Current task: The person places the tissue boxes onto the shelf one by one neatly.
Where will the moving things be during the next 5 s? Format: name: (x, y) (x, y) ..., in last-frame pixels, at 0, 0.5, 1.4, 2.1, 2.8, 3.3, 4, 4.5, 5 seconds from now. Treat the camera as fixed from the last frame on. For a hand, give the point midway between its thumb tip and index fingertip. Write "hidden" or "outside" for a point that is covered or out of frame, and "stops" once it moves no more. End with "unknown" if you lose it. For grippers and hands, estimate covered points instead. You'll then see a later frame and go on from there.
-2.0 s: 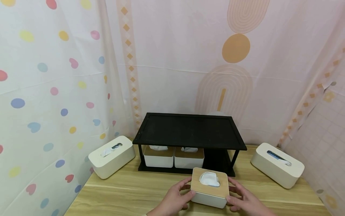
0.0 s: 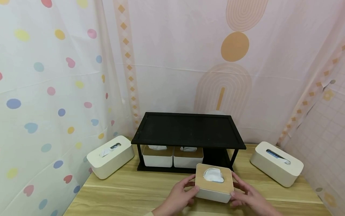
white tissue box with wooden lid: (214, 182) (221, 173) (221, 167) (221, 166) (221, 165) (220, 165) (220, 163) stops
left hand: (190, 179) (197, 170) (199, 165) (200, 167) (202, 180) (202, 178) (201, 174) (203, 172) (203, 170)
right hand: (223, 179) (229, 171) (228, 164) (227, 166) (229, 170) (228, 171) (227, 170) (225, 168) (224, 168)

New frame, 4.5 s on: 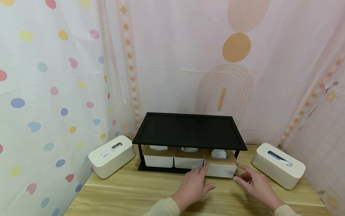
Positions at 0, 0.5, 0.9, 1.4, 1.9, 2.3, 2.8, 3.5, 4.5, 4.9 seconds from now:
left hand: (203, 173) (204, 171) (204, 171) (204, 171) (203, 170) (202, 169) (202, 169) (202, 170) (202, 184) (197, 190)
right hand: (226, 169) (225, 169) (225, 168) (225, 168) (224, 166) (223, 166) (223, 166) (223, 166) (261, 154) (274, 155)

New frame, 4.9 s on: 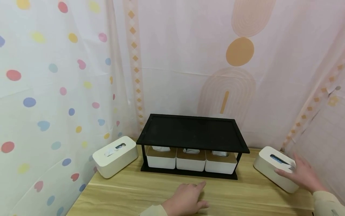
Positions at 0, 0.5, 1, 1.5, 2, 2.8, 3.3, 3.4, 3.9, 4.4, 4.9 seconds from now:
cream tissue box: (278, 169) (277, 169) (277, 170) (278, 173) (273, 187) (213, 190) (194, 189) (194, 189) (193, 188) (192, 186) (187, 170)
left hand: (200, 191) (197, 195) (196, 196) (196, 196) (195, 195) (185, 184) (165, 181) (165, 181) (164, 182) (163, 180) (156, 165)
right hand: (276, 158) (278, 162) (280, 164) (282, 172) (279, 183) (225, 183) (207, 180) (207, 180) (207, 181) (206, 180) (203, 166)

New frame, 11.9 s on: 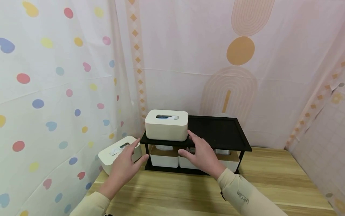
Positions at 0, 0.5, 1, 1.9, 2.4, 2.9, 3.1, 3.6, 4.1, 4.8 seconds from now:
cream tissue box: (116, 154) (116, 154) (120, 155) (122, 156) (125, 168) (128, 183) (137, 186) (169, 191) (192, 191) (193, 191)
left hand: (137, 146) (134, 156) (115, 150) (113, 151) unknown
right hand: (175, 140) (171, 152) (168, 165) (169, 173) (167, 173) (165, 176) (165, 179) (182, 182) (207, 184) (209, 187)

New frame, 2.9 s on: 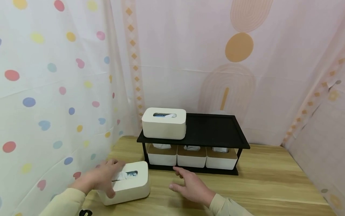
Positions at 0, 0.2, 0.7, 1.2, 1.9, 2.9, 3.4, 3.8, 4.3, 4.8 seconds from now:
cream tissue box: (125, 183) (135, 186) (167, 191) (191, 190) (192, 190) (192, 189) (192, 188) (191, 188) stops
left hand: (114, 178) (123, 181) (151, 184) (167, 182) (163, 183) (163, 183) (163, 181) (163, 181) (164, 178) (164, 178)
right hand: (164, 175) (163, 178) (180, 181) (205, 182) (208, 185) (208, 183) (207, 181) (207, 180) (206, 178) (206, 177)

